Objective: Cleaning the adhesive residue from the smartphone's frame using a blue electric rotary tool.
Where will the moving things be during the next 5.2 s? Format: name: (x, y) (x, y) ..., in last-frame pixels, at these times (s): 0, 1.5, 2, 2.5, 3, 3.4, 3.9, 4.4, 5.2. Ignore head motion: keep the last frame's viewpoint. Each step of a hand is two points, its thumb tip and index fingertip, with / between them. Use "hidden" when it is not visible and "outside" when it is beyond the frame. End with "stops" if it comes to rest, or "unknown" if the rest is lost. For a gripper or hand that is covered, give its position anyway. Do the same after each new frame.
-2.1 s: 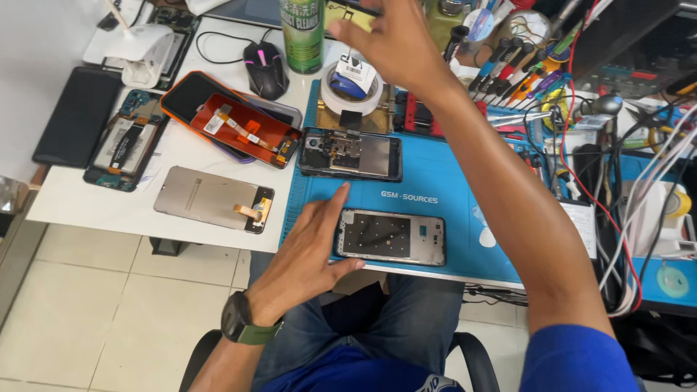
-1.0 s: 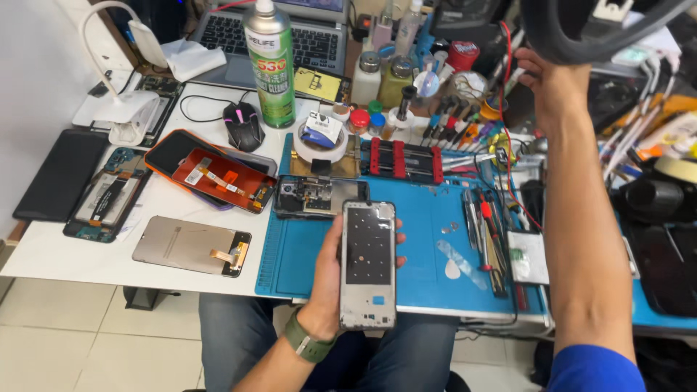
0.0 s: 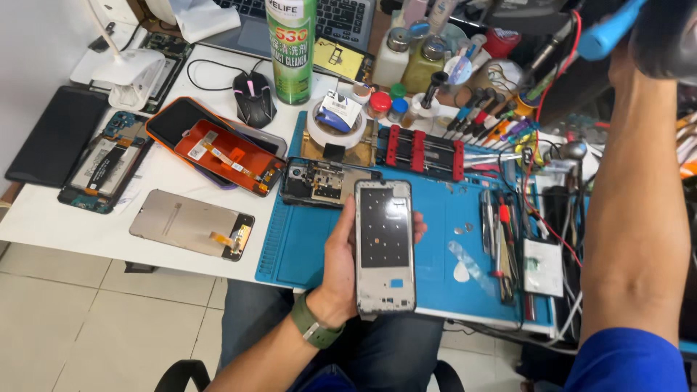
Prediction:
gray and black smartphone frame: (384, 246) (318, 283) (310, 297) (310, 301) (316, 299) (324, 264) (338, 268) stops
blue electric rotary tool: hidden outside outside outside outside outside outside outside (410, 391)
left hand: (351, 205)/(407, 206) (264, 336)/(324, 248) (253, 354)/(309, 260) (254, 355)/(308, 263) (259, 344)/(316, 258) (269, 254)/(344, 235) (294, 238)/(361, 232) (303, 237)/(368, 241) (300, 238)/(364, 241)

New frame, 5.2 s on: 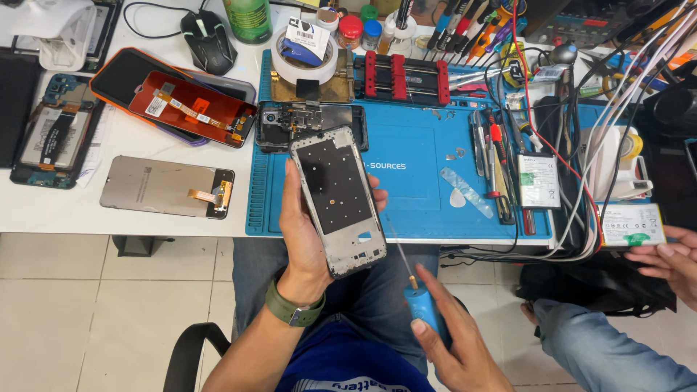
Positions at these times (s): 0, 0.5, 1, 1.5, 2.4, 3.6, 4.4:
gray and black smartphone frame: (339, 201) (340, 213) (345, 222) (349, 223) (354, 225) (350, 237) (348, 258)
blue electric rotary tool: (423, 309) (424, 295) (423, 288) (422, 280) (423, 267) (450, 260) (498, 265)
left hand: (290, 172)/(358, 168) (295, 183)/(366, 177) (302, 194)/(371, 186) (306, 198)/(373, 187) (312, 198)/(374, 187) (317, 197)/(383, 210) (332, 209)/(390, 248)
right hand: (420, 326)/(424, 274) (418, 313)/(417, 258) (414, 301)/(417, 245) (413, 296)/(417, 240) (413, 285)/(418, 230) (443, 282)/(440, 226) (494, 287)/(464, 234)

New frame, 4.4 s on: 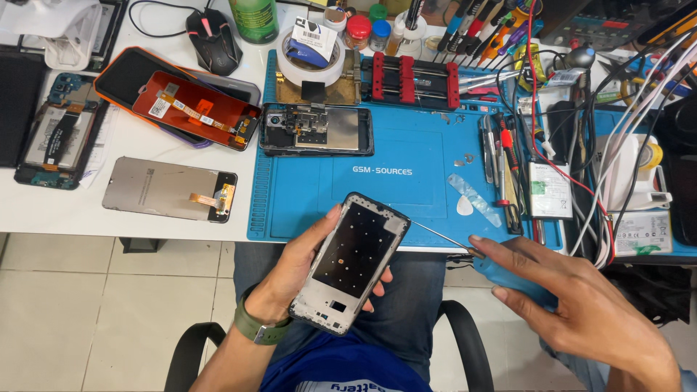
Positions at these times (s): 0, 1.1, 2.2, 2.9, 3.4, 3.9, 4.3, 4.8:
gray and black smartphone frame: (351, 264) (363, 270) (366, 278) (333, 202) (332, 203) (343, 208) (348, 214) (360, 218)
blue electric rotary tool: (506, 274) (470, 274) (488, 257) (378, 319) (370, 314) (366, 312) (364, 310) (360, 308)
left hand: (335, 214)/(394, 254) (356, 224)/(401, 254) (358, 227)/(407, 273) (270, 196)/(347, 158) (264, 195)/(352, 160) (285, 204)/(362, 169) (297, 213)/(366, 175) (309, 224)/(377, 182)
right hand: (501, 297)/(471, 241) (461, 300)/(447, 241) (480, 278)/(473, 221) (370, 329)/(383, 278) (361, 324)/(374, 273) (357, 322)/(372, 269) (354, 321)/(369, 267) (350, 319)/(366, 262)

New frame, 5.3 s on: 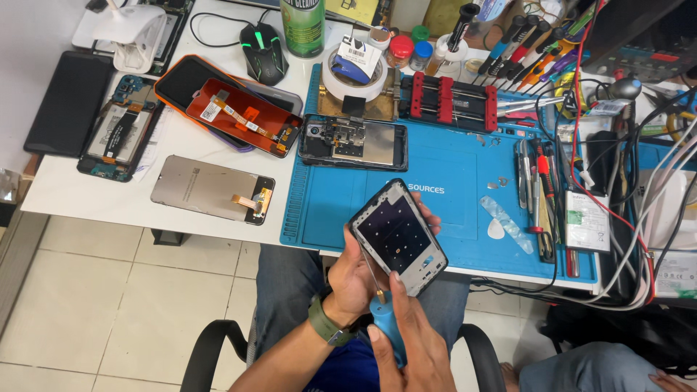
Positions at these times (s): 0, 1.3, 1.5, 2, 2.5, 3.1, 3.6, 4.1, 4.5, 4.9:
gray and black smartphone frame: (397, 237) (316, 209) (317, 215) (311, 264) (315, 283) (320, 283) (309, 277) (321, 281) (307, 270) (307, 231)
blue electric rotary tool: (387, 320) (408, 339) (410, 334) (384, 355) (381, 351) (384, 340) (382, 345) (387, 330) (389, 348) (396, 343)
left hand: (348, 234)/(415, 200) (245, 242)/(305, 167) (247, 255)/(303, 175) (263, 340)/(291, 221) (276, 369)/(291, 242) (281, 370)/(302, 242) (266, 365)/(287, 234) (276, 367)/(302, 236) (259, 349)/(283, 225) (238, 279)/(280, 192)
right hand: (376, 330)/(395, 276) (395, 349)/(410, 299) (397, 346)/(411, 296) (373, 368)/(394, 309) (370, 358)/(391, 300) (373, 351)/(394, 294) (370, 355)/(391, 296) (375, 345)/(395, 287) (377, 359)/(396, 300) (383, 354)/(402, 297)

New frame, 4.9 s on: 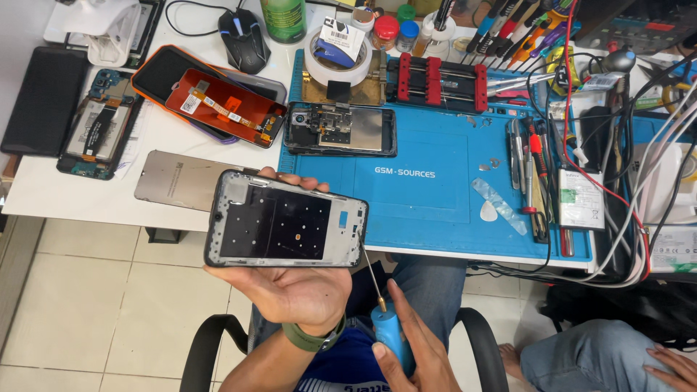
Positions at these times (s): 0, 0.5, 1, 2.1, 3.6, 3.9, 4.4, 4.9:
gray and black smartphone frame: (288, 222) (294, 214) (313, 208) (341, 221) (358, 249) (364, 252) (371, 259) (377, 266)
blue electric rotary tool: (389, 331) (405, 322) (435, 325) (446, 318) (443, 311) (446, 307) (448, 300) (451, 295)
left hand: (216, 274)/(258, 183) (216, 247)/(278, 170) (243, 180)/(320, 161) (279, 189)/(362, 181) (293, 236)/(377, 209) (302, 240)/(379, 211) (311, 244)/(388, 214) (318, 248)/(398, 225)
right hand: (376, 343)/(395, 285) (394, 334)/(410, 276) (425, 342)/(426, 284) (437, 336)/(438, 277) (434, 328)/(438, 269) (436, 323)/(439, 264) (440, 318)/(441, 257) (443, 315)/(446, 253)

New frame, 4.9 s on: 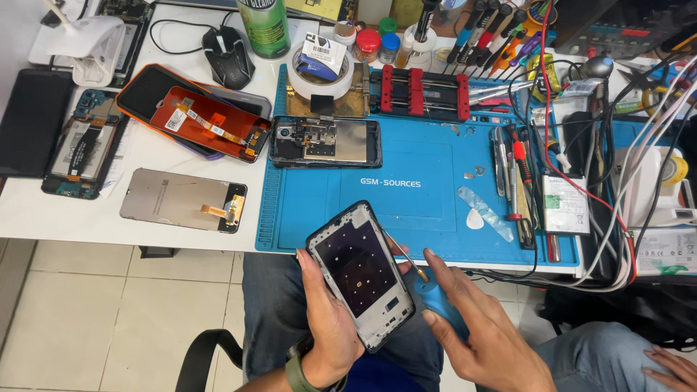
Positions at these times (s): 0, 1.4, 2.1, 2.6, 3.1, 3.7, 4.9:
gray and black smartphone frame: (360, 275) (357, 275) (359, 277) (365, 278) (368, 283) (371, 299) (387, 274)
blue electric rotary tool: (438, 302) (413, 312) (422, 312) (431, 306) (454, 308) (498, 310) (451, 338)
left hand: (301, 259)/(382, 234) (301, 281)/(345, 239) (300, 266)/(364, 236) (308, 270)/(327, 237) (320, 240)/(401, 244) (342, 233)/(417, 273) (347, 228)/(421, 248)
right hand: (430, 322)/(431, 260) (402, 323)/(412, 261) (412, 325)/(419, 265) (420, 321)/(430, 259) (443, 322)/(444, 256) (485, 332)/(473, 264) (438, 352)/(438, 285)

